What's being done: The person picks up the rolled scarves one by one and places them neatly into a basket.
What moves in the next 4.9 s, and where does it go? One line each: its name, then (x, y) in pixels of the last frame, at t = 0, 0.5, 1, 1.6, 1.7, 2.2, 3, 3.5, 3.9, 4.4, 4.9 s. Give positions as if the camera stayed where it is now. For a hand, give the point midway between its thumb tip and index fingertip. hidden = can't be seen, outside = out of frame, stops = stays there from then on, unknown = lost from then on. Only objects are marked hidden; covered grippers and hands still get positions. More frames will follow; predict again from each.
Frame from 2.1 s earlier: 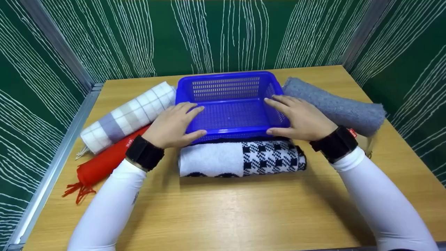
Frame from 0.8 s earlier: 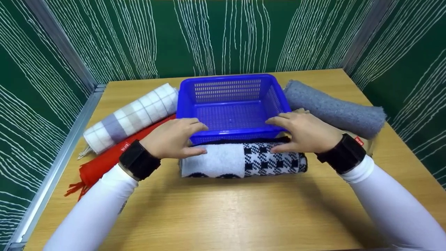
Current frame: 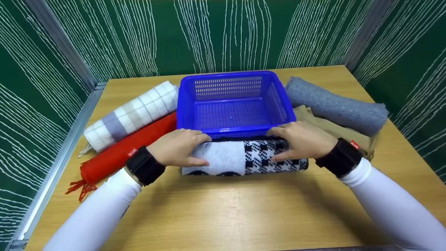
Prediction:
black and white houndstooth rolled scarf: (245, 158) (245, 158) (245, 157) (244, 157) (244, 157) (245, 157) (245, 157) (246, 154) (246, 148) (247, 143) (248, 131)
left hand: (218, 153) (221, 155) (223, 156) (221, 158) (220, 157) (219, 156) (218, 156) (217, 152) (216, 148) (215, 142) (214, 131)
right hand: (277, 146) (274, 150) (275, 153) (275, 153) (275, 152) (277, 150) (280, 149) (283, 148) (284, 143) (287, 139) (289, 128)

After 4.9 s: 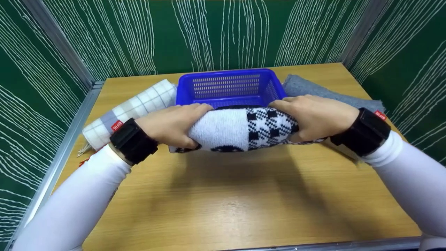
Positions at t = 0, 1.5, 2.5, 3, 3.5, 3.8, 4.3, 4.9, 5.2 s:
black and white houndstooth rolled scarf: (247, 129) (245, 99) (242, 91) (240, 94) (238, 98) (237, 102) (237, 106) stops
left hand: (214, 129) (212, 100) (213, 91) (212, 95) (213, 99) (214, 103) (214, 107) (217, 110) (218, 108)
right hand: (287, 125) (287, 94) (281, 87) (277, 90) (274, 94) (274, 97) (272, 100) stops

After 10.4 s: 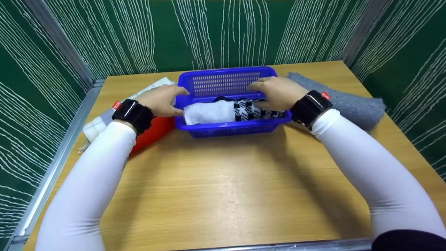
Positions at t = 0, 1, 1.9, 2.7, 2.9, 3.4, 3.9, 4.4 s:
left hand: (195, 103) (175, 109) (163, 116) (150, 128) (148, 131) (142, 138) (138, 143) (135, 149)
right hand: (261, 97) (240, 103) (226, 109) (216, 114) (215, 115) (210, 119) (204, 123) (199, 126)

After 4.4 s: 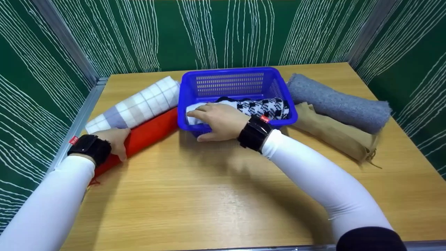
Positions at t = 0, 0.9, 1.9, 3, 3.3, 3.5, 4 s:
red rolled scarf with fringe: (136, 141) (137, 140) (140, 144) (141, 148) stops
right hand: (202, 126) (193, 132) (180, 140) (168, 153) (166, 154) (167, 153) (171, 150)

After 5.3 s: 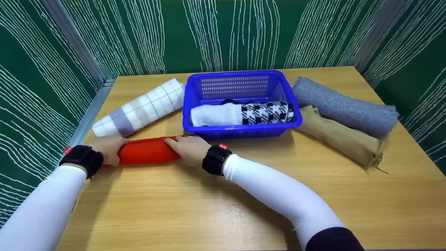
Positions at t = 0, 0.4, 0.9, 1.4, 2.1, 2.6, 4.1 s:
red rolled scarf with fringe: (146, 151) (147, 152) (147, 149) (147, 146) (153, 140) (157, 137) (171, 132)
left hand: (132, 154) (132, 152) (133, 148) (132, 143) (135, 138) (138, 133) (152, 127)
right hand: (181, 149) (182, 148) (184, 148) (184, 145) (189, 136) (192, 131) (212, 119)

